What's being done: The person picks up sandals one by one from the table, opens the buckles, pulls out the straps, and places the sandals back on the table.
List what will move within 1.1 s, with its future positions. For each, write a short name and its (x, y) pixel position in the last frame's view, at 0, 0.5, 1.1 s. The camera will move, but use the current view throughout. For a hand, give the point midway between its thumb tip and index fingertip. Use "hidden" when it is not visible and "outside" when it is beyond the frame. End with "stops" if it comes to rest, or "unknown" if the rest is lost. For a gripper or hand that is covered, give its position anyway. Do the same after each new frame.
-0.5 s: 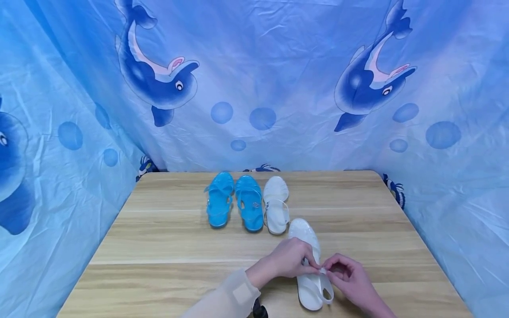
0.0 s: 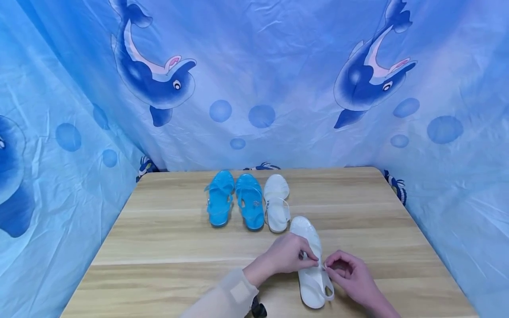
white sandal: (312, 263) (313, 264) (322, 229)
left hand: (314, 265) (318, 230) (321, 196)
right hand: (323, 270) (312, 284) (318, 247)

